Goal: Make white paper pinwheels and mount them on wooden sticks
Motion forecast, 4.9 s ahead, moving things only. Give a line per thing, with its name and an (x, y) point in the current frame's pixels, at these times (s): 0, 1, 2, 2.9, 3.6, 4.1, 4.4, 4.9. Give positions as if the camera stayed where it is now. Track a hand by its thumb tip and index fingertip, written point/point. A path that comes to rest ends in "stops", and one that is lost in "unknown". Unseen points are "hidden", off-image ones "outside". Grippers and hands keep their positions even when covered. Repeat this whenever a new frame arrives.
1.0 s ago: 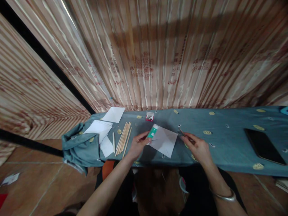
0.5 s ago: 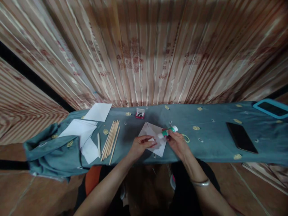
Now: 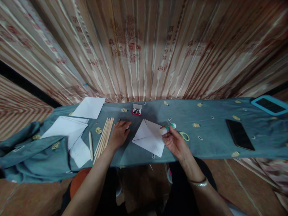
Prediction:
green and white glue stick: (168, 128) (160, 124) (155, 128) (154, 129) (153, 131) (155, 132) (156, 131) (157, 129)
left hand: (128, 129)/(131, 123) (156, 152)/(156, 140) stops
right hand: (169, 127)/(166, 127) (155, 127)/(158, 129) (151, 133)/(154, 133) (150, 134)/(153, 133) (149, 136)/(152, 135) (151, 137)/(154, 135) (153, 136)/(154, 135) (153, 135)/(155, 132)

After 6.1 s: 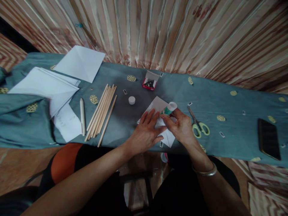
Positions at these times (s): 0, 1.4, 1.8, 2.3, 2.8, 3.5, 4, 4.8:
green and white glue stick: (168, 110) (175, 108) (171, 105) (168, 106) (167, 107) (150, 102) (136, 97) (136, 97)
white glue stick cap: (132, 100) (136, 100) (150, 105) (150, 107) (150, 109) (137, 105) (125, 101) (125, 101)
white paper square with diagonal cuts: (160, 119) (161, 123) (161, 123) (161, 123) (161, 123) (161, 123) (167, 122) (163, 117)
left hand: (163, 139)/(166, 128) (137, 103)/(140, 97) (153, 110)/(151, 102) (153, 111)/(151, 103) (152, 113)/(151, 105) (142, 108)/(143, 102) (151, 131)/(155, 119) (160, 135)/(161, 134)
right hand: (162, 115)/(164, 114) (176, 106)/(171, 105) (174, 104)/(174, 104) (171, 106)/(170, 106) (169, 108)/(169, 107) (160, 110)/(162, 103) (176, 122)/(170, 118) (174, 134)/(165, 127)

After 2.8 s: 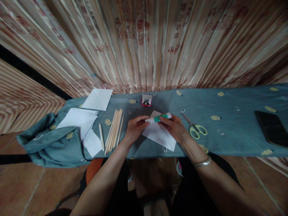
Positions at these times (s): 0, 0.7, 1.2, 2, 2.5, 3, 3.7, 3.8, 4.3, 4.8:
green and white glue stick: (161, 118) (149, 117) (138, 115) stops
white glue stick cap: (148, 121) (139, 120) (131, 119) stops
white paper square with diagonal cuts: (159, 131) (159, 131) (164, 129) (161, 126) stops
left hand: (151, 124)/(149, 118) (144, 122)/(144, 117) (154, 139)/(155, 128) (162, 141)/(164, 140) (161, 138)/(162, 139) (161, 140)/(163, 140) (161, 140)/(163, 141) (161, 140)/(162, 141) (161, 140)/(163, 142) (161, 140)/(162, 134)
right hand: (160, 118)/(162, 117) (156, 121)/(158, 116) (172, 128)/(167, 126) (174, 138)/(166, 134) (175, 139)/(168, 137) (167, 136)/(166, 137) (166, 138)/(166, 139) (166, 138)/(166, 139) (168, 138)/(166, 138) (167, 135)/(166, 135)

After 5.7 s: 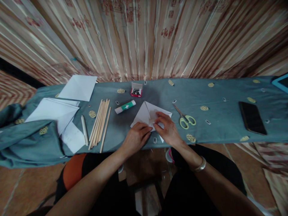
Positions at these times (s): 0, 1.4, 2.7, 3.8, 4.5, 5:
left hand: (151, 132)/(154, 129) (151, 131)/(154, 130) (151, 133)/(153, 130) (138, 123)/(142, 121) (138, 123)/(141, 121) (149, 130)/(149, 129)
right hand: (155, 124)/(154, 124) (158, 124)/(152, 122) (158, 129)/(149, 122) (166, 118)/(163, 112) (165, 120)/(160, 118) (157, 115)/(152, 112)

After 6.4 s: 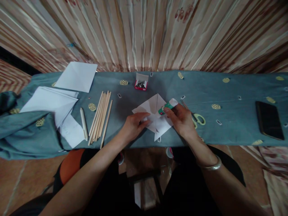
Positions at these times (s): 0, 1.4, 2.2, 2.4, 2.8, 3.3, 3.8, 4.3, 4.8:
green and white glue stick: (167, 107) (157, 108) (161, 107) (162, 106) (158, 104) (164, 103) (156, 108) (155, 109) (152, 113)
left hand: (150, 122)/(151, 116) (151, 123)/(152, 118) (151, 123)/(151, 118) (151, 123)/(151, 118) (151, 124)/(151, 117) (147, 121)/(147, 109) (147, 120)/(146, 107) (147, 120)/(146, 108) (147, 123)/(148, 110)
right hand: (165, 108)/(165, 109) (154, 112)/(156, 112) (158, 113)/(159, 110) (159, 111)/(160, 110) (155, 109)/(158, 108) (164, 102)/(163, 103) (157, 108)/(158, 107) (155, 109)/(157, 108) (151, 113)/(151, 111)

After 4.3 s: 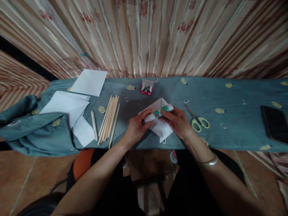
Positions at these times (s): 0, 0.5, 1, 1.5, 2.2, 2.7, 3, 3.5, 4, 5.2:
green and white glue stick: (161, 112) (158, 115) (139, 102) (136, 104) stops
white glue stick cap: (148, 119) (147, 121) (131, 108) (129, 110) stops
left hand: (153, 122)/(152, 110) (153, 124)/(154, 113) (135, 109)/(136, 101) (148, 131)/(152, 124) (153, 124)/(153, 125) (153, 124)/(152, 126) (153, 124)/(152, 127) (153, 124)/(152, 126) (152, 124)/(152, 126) (153, 126)/(157, 126)
right hand: (162, 111)/(162, 111) (158, 115)/(157, 113) (164, 112)/(165, 108) (171, 126)/(165, 121) (168, 126)/(165, 125) (168, 127)/(160, 122) (167, 128)/(158, 121) (165, 128)/(157, 122) (164, 126)/(156, 120) (170, 115)/(166, 105)

